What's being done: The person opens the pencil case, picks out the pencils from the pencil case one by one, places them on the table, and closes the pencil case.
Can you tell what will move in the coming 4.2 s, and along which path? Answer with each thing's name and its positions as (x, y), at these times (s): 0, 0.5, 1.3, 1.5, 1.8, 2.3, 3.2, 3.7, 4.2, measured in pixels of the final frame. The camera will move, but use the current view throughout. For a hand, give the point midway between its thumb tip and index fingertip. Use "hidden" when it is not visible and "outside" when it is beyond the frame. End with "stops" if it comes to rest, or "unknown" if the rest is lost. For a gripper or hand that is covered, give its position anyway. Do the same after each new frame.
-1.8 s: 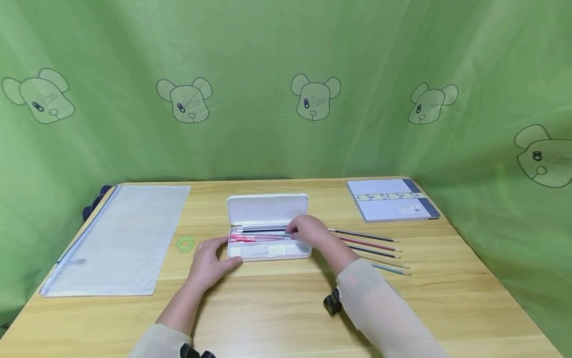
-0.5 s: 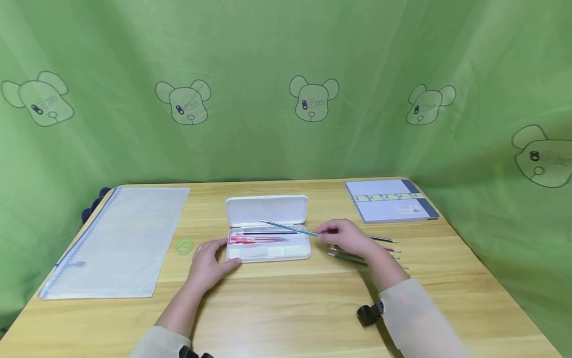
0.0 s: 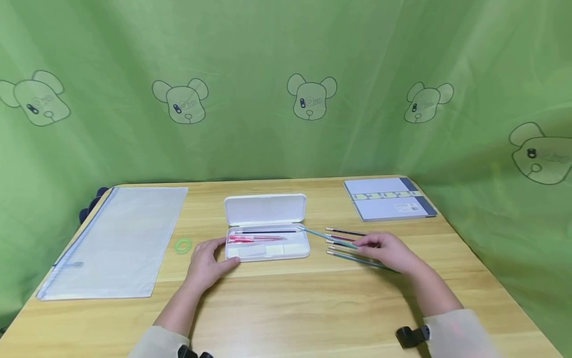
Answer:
light blue pencil: (331, 238) (355, 257) (364, 267) stops
right hand: (368, 246) (393, 265) (400, 274) (400, 274) (400, 273) (377, 255) (310, 227) (301, 230) (300, 232)

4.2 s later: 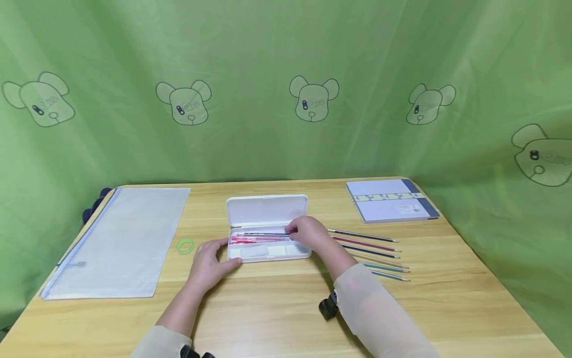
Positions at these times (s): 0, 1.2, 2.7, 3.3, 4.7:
dark blue pencil: (271, 235) (283, 226) (363, 269) (365, 276) (364, 277)
right hand: (302, 233) (316, 230) (396, 275) (399, 281) (340, 226)

